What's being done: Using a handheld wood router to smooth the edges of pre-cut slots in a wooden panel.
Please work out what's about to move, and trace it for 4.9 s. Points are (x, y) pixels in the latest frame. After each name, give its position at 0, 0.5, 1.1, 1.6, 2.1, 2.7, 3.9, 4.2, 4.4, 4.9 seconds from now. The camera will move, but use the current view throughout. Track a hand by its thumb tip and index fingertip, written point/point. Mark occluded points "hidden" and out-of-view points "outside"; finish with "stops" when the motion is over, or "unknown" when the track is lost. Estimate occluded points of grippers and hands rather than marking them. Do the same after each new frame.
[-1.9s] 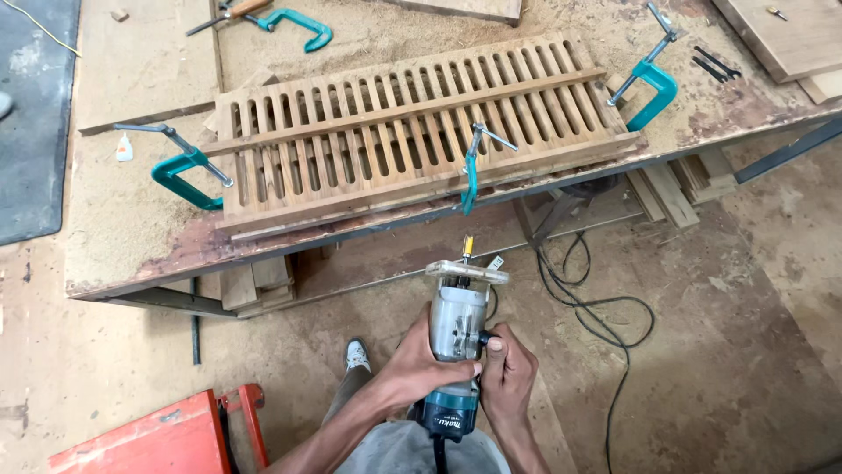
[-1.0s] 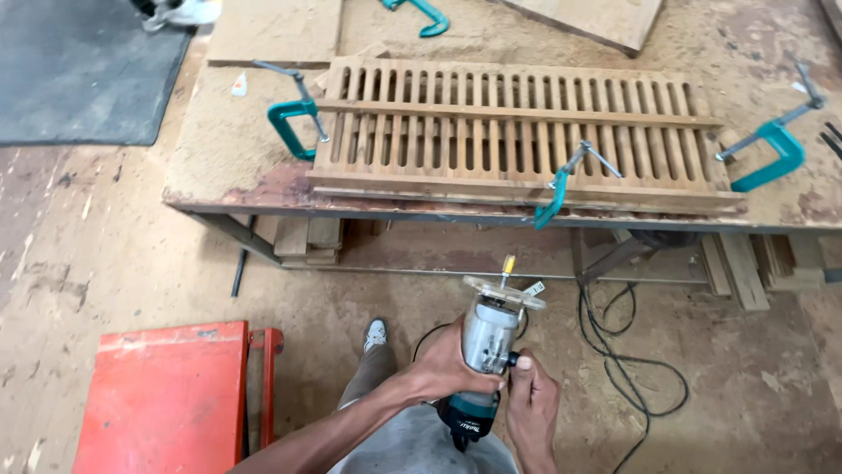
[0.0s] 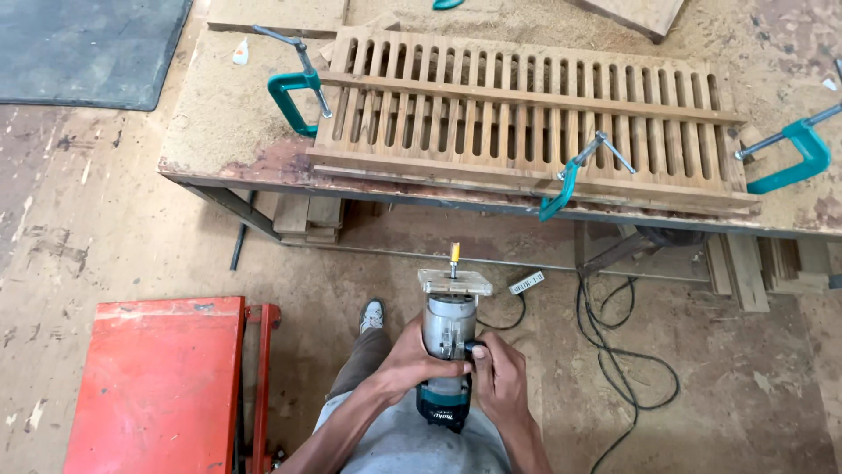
teal and silver corded wood router: (449, 346) (464, 343) (474, 344) (466, 335) (421, 276) (453, 213) (376, 36) (380, 53) (372, 58) (366, 55)
left hand: (473, 368)/(466, 330) (481, 377)/(481, 346) (490, 374)/(487, 331) (487, 359)/(473, 321) (421, 258)/(435, 258) (413, 216)/(410, 233) outside outside/(395, 6) outside/(386, 21) outside/(377, 18)
right hand: (478, 349)/(480, 363) (490, 353)/(490, 365) (510, 351)/(502, 371) (507, 334)/(500, 367) (441, 376)/(429, 379) (462, 213)/(469, 192) (361, 26)/(406, 11) (356, 31)/(374, 34) (350, 43)/(372, 44) (342, 43)/(369, 44)

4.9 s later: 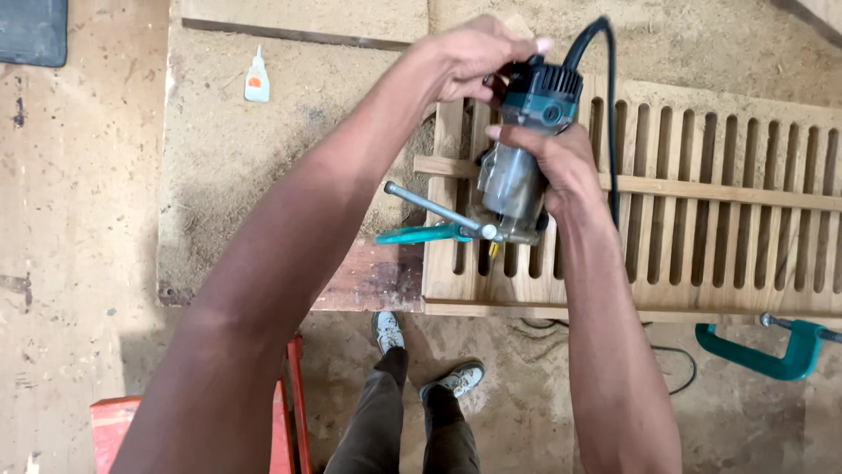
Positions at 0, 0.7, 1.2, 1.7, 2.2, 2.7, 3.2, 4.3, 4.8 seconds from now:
teal and silver corded wood router: (526, 147) (525, 133) (528, 136) (510, 169) (512, 190) (507, 197) (512, 193) (535, 209) (535, 223)
left hand: (551, 48)/(545, 71) (541, 28)/(527, 57) (465, 282)/(431, 224) (492, 237)/(479, 233) (495, 246)/(475, 217) (493, 249)/(473, 214) (489, 261)/(467, 216) (484, 269)/(458, 215) (479, 271)/(455, 213)
right hand: (494, 134)/(520, 113) (500, 124)/(515, 107) (485, 125)/(506, 124) (495, 132)/(490, 137) (510, 136)/(516, 139) (509, 144)/(516, 132) (512, 154)/(549, 136) (508, 201)/(551, 181) (505, 218)/(548, 198)

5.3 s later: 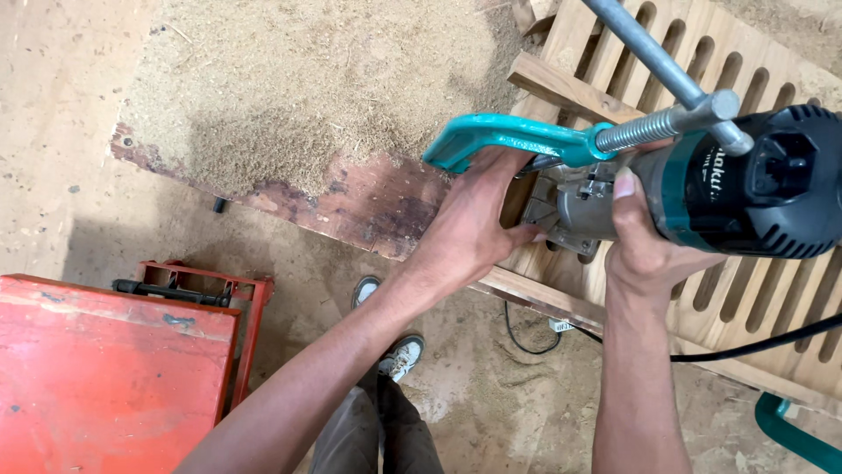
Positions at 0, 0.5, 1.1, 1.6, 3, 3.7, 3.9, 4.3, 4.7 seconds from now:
teal and silver corded wood router: (678, 194) (686, 186) (674, 165) (667, 170) (634, 184) (609, 225) (607, 230) (610, 208) (625, 209)
left hand: (545, 235)/(542, 156) (554, 226)/(546, 159) (551, 199)/(557, 133) (548, 215)/(558, 150) (538, 182)/(538, 145) (532, 193)/(529, 152) (533, 199)/(530, 155) (519, 293)/(541, 277) (476, 293)/(466, 261)
right hand: (636, 174)/(735, 150) (636, 170)/(766, 147) (596, 149)/(642, 128) (590, 145)/(634, 125) (551, 181)/(630, 143) (539, 238)/(589, 190) (544, 251)/(593, 209) (551, 226)/(608, 185) (552, 225)/(621, 178)

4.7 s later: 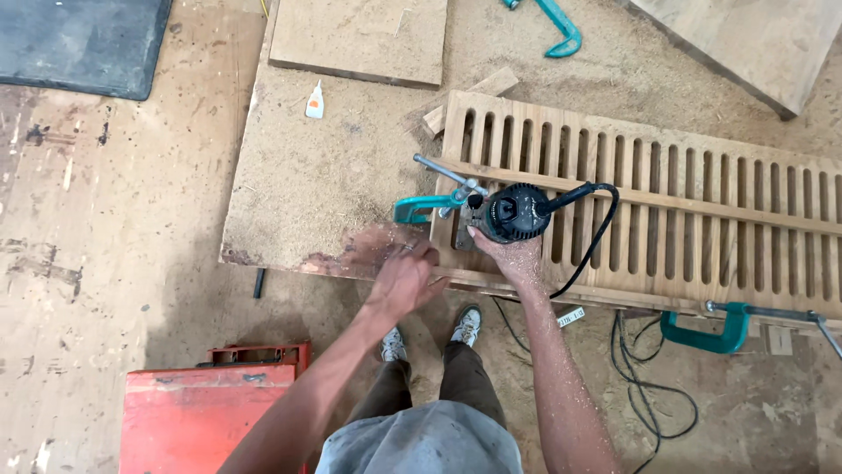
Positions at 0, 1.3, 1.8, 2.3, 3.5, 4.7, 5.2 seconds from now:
teal and silver corded wood router: (505, 217) (504, 241) (500, 243) (500, 242) (510, 195) (507, 196) (505, 223)
left hand: (440, 288)/(430, 271) (466, 289)/(461, 221) (469, 285)/(453, 226) (467, 285)/(452, 232) (470, 288)/(454, 224) (464, 287)/(459, 228) (451, 299)/(459, 268)
right hand: (468, 236)/(500, 201) (461, 253)/(484, 222) (459, 248)/(483, 220) (455, 248)/(479, 220) (463, 201)/(488, 174) (468, 200)/(487, 176) (470, 226)/(485, 208)

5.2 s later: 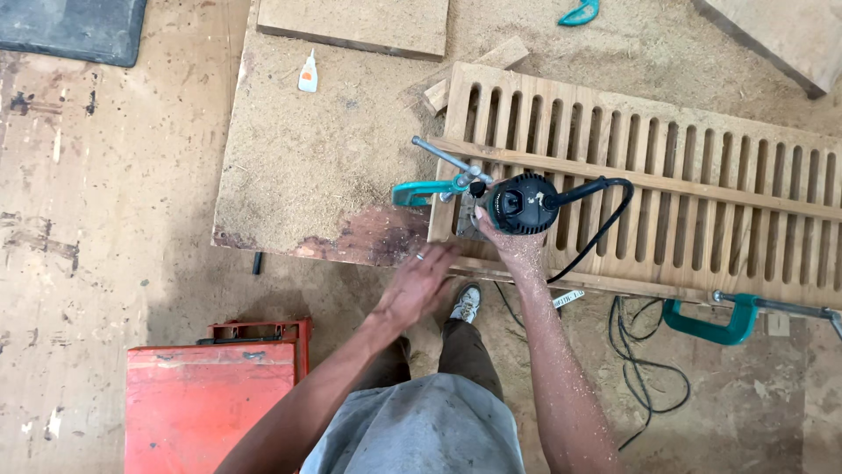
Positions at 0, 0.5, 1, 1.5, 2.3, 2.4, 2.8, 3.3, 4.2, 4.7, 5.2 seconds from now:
teal and silver corded wood router: (510, 208) (511, 229) (504, 231) (512, 195) (511, 173) (512, 172) (515, 174) (513, 205) (517, 168) (515, 156) (515, 150)
left hand: (452, 286)/(461, 254) (465, 277)/(459, 214) (470, 277)/(455, 221) (460, 238)/(457, 211) (460, 241)/(458, 203) (459, 240)/(458, 204) (460, 245)/(463, 207) (466, 245)/(469, 205) (477, 226)/(474, 195) (476, 220)/(472, 194) (476, 219)/(473, 195)
right hand: (474, 210)/(491, 192) (475, 230)/(487, 209) (466, 226)/(484, 210) (465, 192)/(491, 172) (468, 178)/(485, 158) (473, 177)/(486, 156) (472, 173)/(487, 155) (470, 191)/(488, 175) (479, 166)/(495, 154) (483, 149)/(498, 137) (485, 143)/(499, 137)

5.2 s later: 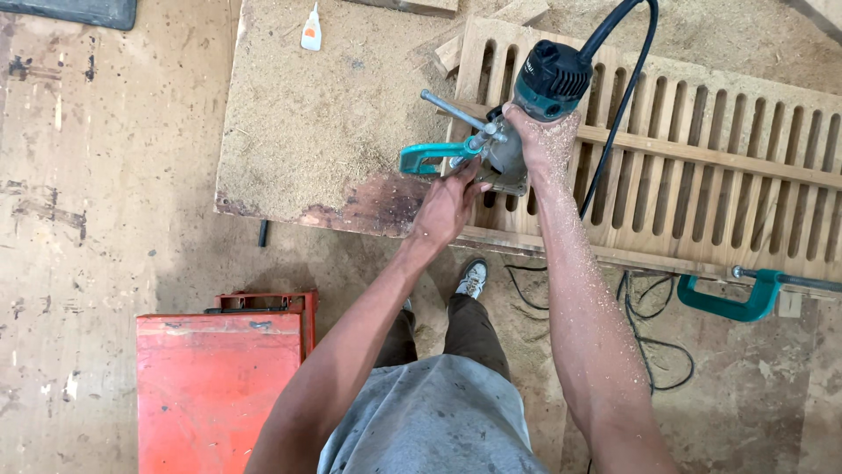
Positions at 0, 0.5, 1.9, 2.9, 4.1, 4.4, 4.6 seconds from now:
teal and silver corded wood router: (533, 112) (533, 104) (554, 109) (554, 150) (548, 161) (549, 157) (549, 152)
left hand: (488, 186)/(485, 162) (486, 175)/(482, 153) (515, 184)/(511, 158) (507, 205)/(502, 173) (491, 201)/(497, 174) (478, 200)/(496, 171) (481, 196)/(499, 165)
right hand: (501, 104)/(516, 98) (509, 94)/(523, 93) (530, 101)/(543, 94) (511, 150)/(539, 126) (510, 160)/(526, 138) (509, 149)/(528, 133) (509, 143)/(530, 125)

